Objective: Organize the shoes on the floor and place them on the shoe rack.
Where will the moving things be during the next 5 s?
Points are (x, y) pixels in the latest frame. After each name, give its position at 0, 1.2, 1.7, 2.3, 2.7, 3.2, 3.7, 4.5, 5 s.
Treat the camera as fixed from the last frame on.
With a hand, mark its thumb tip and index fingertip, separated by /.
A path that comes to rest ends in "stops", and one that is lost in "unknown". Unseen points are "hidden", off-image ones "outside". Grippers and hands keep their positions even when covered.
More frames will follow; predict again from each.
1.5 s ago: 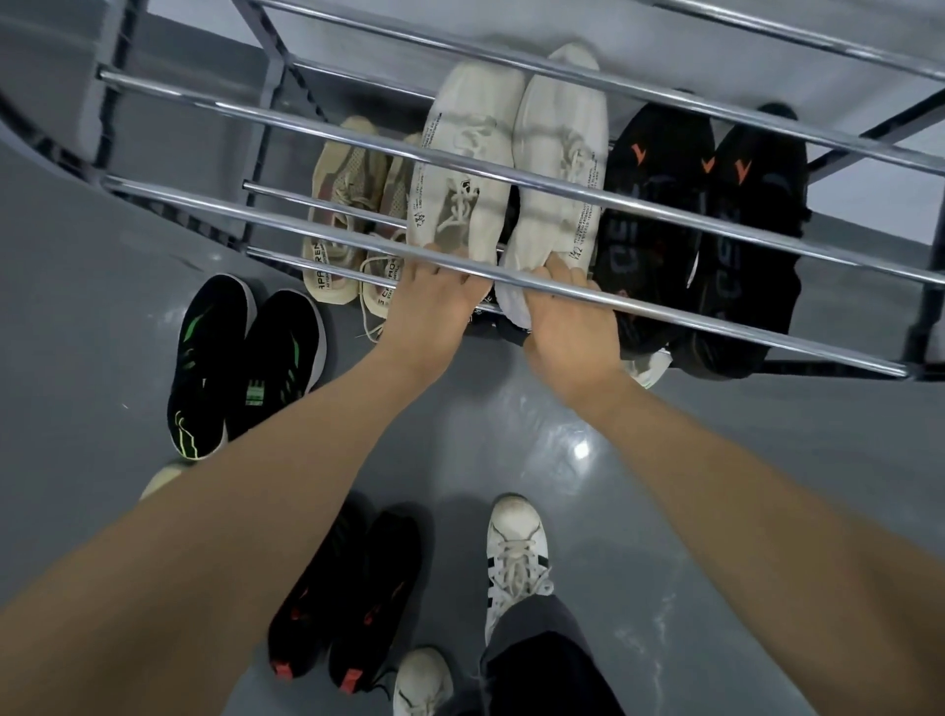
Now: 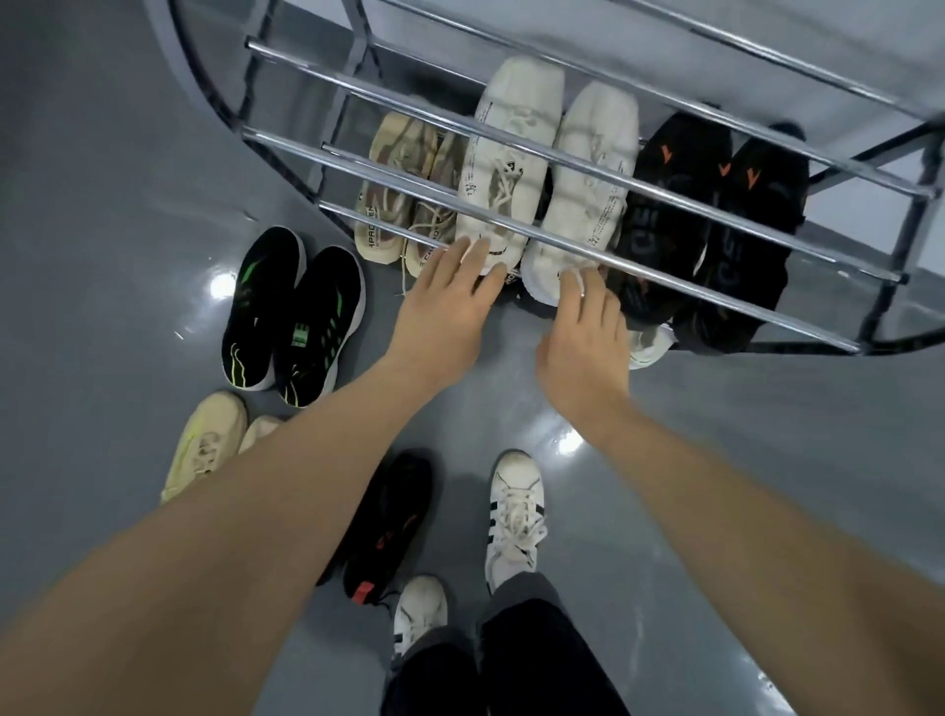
black shoe with red accents: (351, 531) (351, 531) (351, 531) (351, 531) (313, 542) (273, 622) (225, 662) (211, 428) (258, 258)
black shoe with red accents: (390, 527) (390, 527) (390, 527) (390, 527) (377, 544) (369, 618) (378, 647) (383, 468) (382, 281)
left hand: (445, 323)/(479, 280) outside/(242, 683) (267, 670)/(289, 636) (307, 585)/(315, 555) (300, 592)/(306, 587) (255, 684)/(275, 633) outside/(215, 710) (199, 583)/(209, 524) (280, 404)/(293, 357)
right hand: (558, 348)/(569, 286) outside/(380, 682) (352, 672)/(347, 645) (367, 593)/(372, 566) (366, 611)/(358, 601) (351, 670)/(368, 624) outside/(380, 710) (381, 603)/(373, 604) (386, 409)/(366, 398)

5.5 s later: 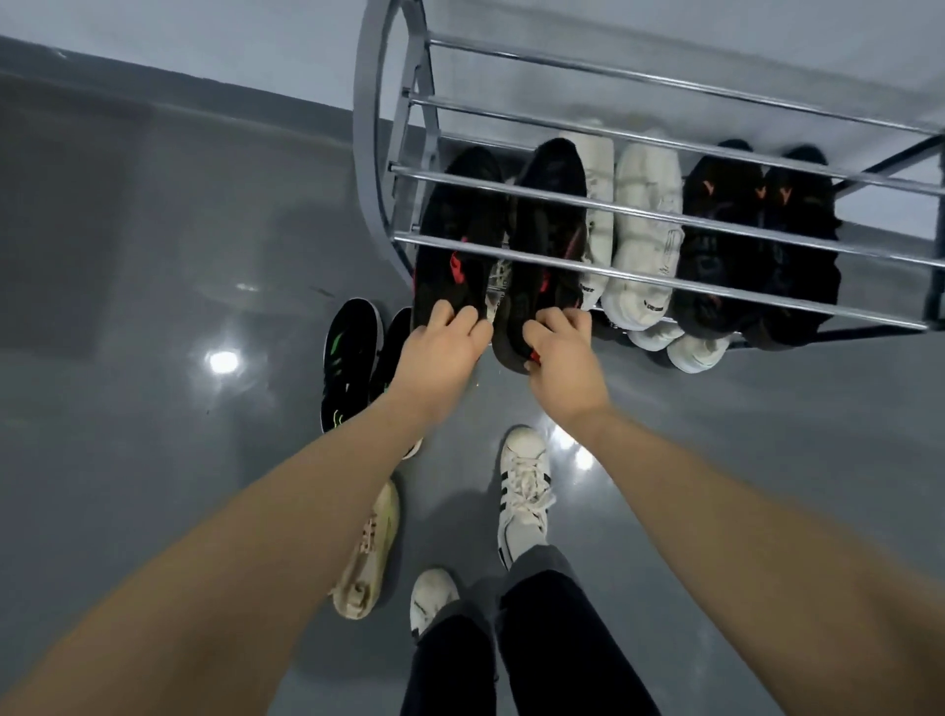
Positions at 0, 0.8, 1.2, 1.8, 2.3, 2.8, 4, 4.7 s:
black shoe with red accents: (459, 254) (443, 198) (438, 204) (440, 199) (441, 200) (448, 269) (472, 167) (444, 142)
black shoe with red accents: (543, 248) (515, 199) (506, 200) (508, 202) (514, 197) (526, 265) (581, 159) (544, 160)
left hand: (437, 392)/(461, 354) (438, 334)/(450, 298) (442, 320)/(459, 281) (434, 323)/(445, 294) (452, 313)/(450, 291) (454, 398)/(457, 369) (451, 340)/(483, 300) (426, 270)/(456, 238)
right hand: (548, 358)/(527, 346) (529, 320)/(510, 312) (519, 308)/(507, 291) (529, 326)/(523, 304) (530, 335)/(528, 305) (546, 413)/(529, 395) (601, 321)/(591, 304) (551, 294)/(531, 275)

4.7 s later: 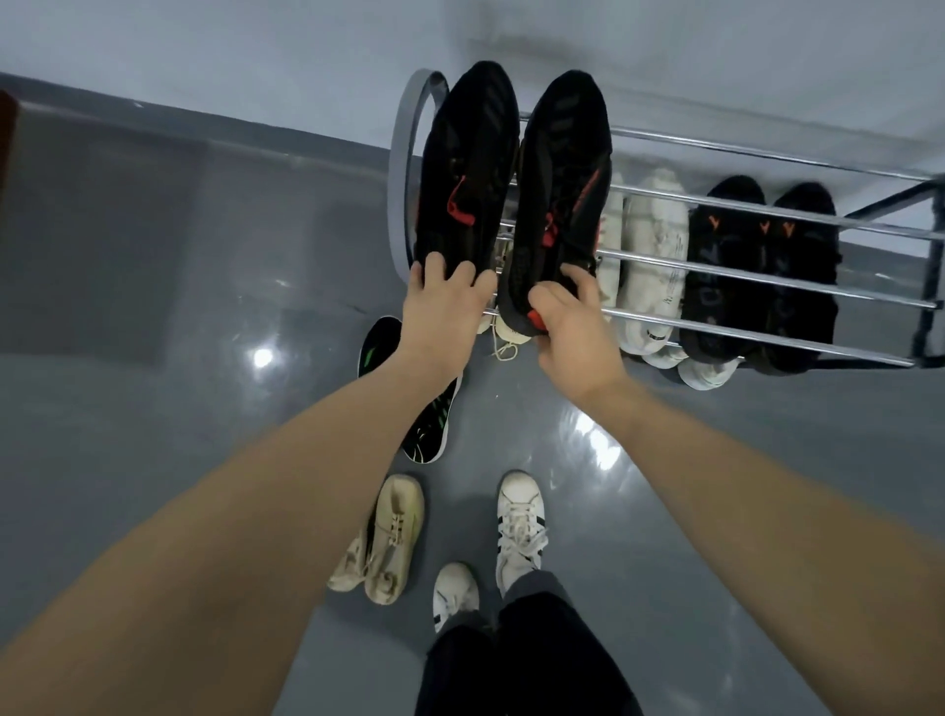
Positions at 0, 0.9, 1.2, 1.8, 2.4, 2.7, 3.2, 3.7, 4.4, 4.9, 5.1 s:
black shoe with red accents: (467, 180) (468, 184) (466, 228) stops
black shoe with red accents: (558, 196) (561, 194) (567, 229) stops
beige sneaker: (350, 561) (350, 561) (350, 561) (350, 561) (340, 533) (346, 523) (324, 582) (372, 576) (460, 388) (465, 333) (462, 332)
beige sneaker: (394, 539) (394, 539) (394, 539) (394, 539) (393, 534) (397, 528) (382, 580) (450, 568) (529, 402) (527, 346) (524, 345)
left hand: (446, 316)/(471, 287) (431, 364)/(442, 294) (361, 485)/(372, 440) (273, 629)/(285, 591) (344, 590)/(345, 557) (347, 580)/(355, 555) (344, 631)/(340, 593) (356, 653)/(378, 605) (433, 466)/(473, 423) (438, 414)/(470, 368) (441, 404)/(466, 360)
right hand: (553, 336)/(535, 320) (532, 385)/(536, 308) (460, 501)/(455, 452) (365, 621)/(360, 585) (377, 584)/(385, 560) (383, 588)/(380, 578) (382, 646)/(386, 613) (452, 654)/(443, 612) (529, 480)/(526, 445) (520, 403)/(518, 383) (524, 396)/(516, 373)

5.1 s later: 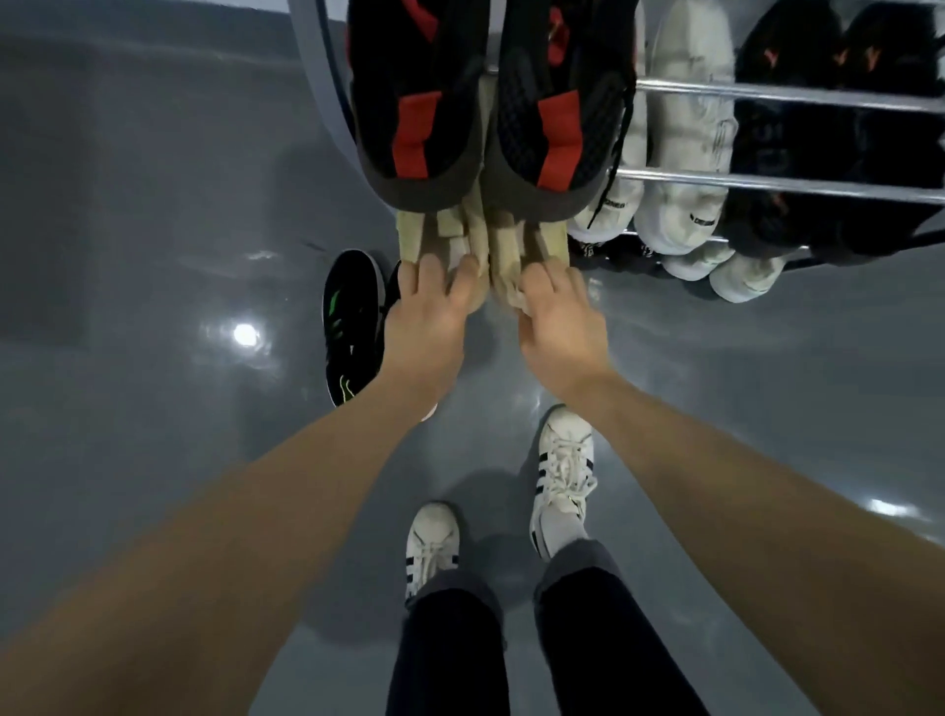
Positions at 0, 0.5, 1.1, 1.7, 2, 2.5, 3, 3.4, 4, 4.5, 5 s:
beige sneaker: (443, 239) (453, 217) (440, 203) (442, 186) (438, 177) (433, 207) stops
beige sneaker: (529, 248) (511, 232) (516, 217) (519, 201) (518, 190) stops
black sneaker with green stripes: (353, 325) (353, 325) (353, 325) (353, 325) (353, 325) (353, 325) (353, 325) (353, 325) (286, 398) (212, 505) outside
black sneaker with green stripes: (402, 379) (402, 379) (402, 379) (402, 379) (402, 379) (402, 379) (402, 379) (402, 379) (356, 380) (357, 430) (363, 609)
left hand: (424, 339)/(452, 277) (429, 252)/(450, 233) (439, 265)/(455, 223) (445, 264)/(457, 219) (442, 238)/(456, 206) (424, 283)/(441, 203) (361, 404)/(365, 351) (349, 428)/(356, 393) (341, 400)/(346, 381) (344, 447)/(336, 421) (349, 575)/(356, 500)
right hand: (535, 317)/(521, 286) (525, 300)/(502, 270) (522, 283)/(504, 238) (525, 254)/(501, 213) (523, 251)/(500, 205) (510, 291)/(510, 227) (435, 392)/(417, 360) (408, 408)/(405, 386) (402, 404)/(400, 405) (434, 439)/(427, 397) (467, 537)/(465, 505)

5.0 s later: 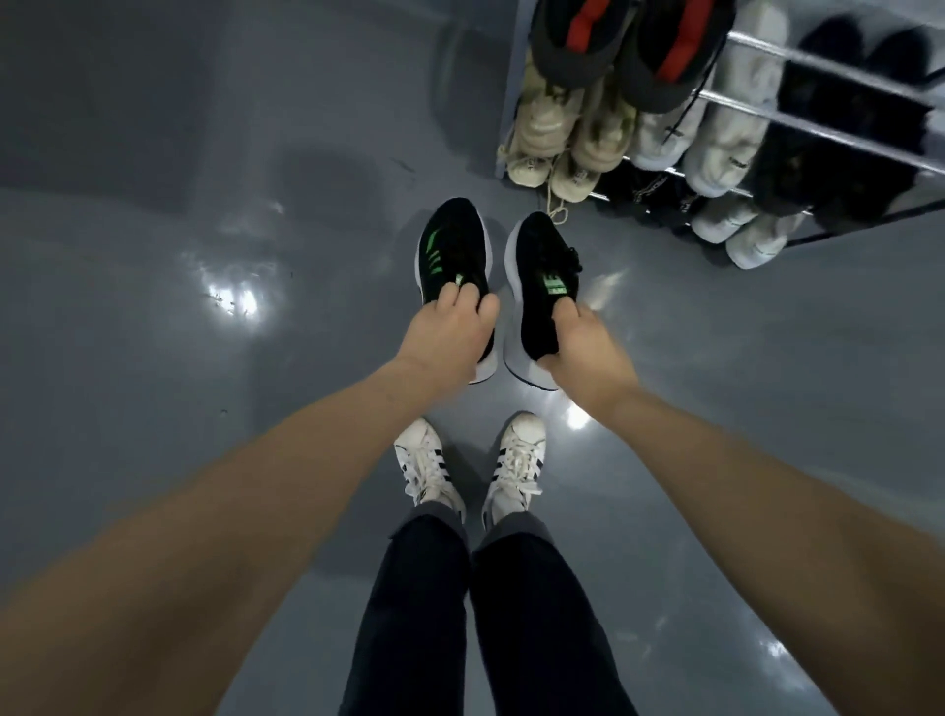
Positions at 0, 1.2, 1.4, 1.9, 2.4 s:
black sneaker with green stripes: (455, 273) (783, 5) outside (741, 27) (731, 21)
black sneaker with green stripes: (540, 295) outside outside outside outside
left hand: (460, 364)/(476, 308) (733, 137)/(856, 29) (765, 100)/(846, 26) (772, 105)/(817, 19) (761, 107)/(785, 61)
right hand: (550, 350)/(554, 325) outside outside (872, 113)/(917, 87) (873, 107)/(851, 107)

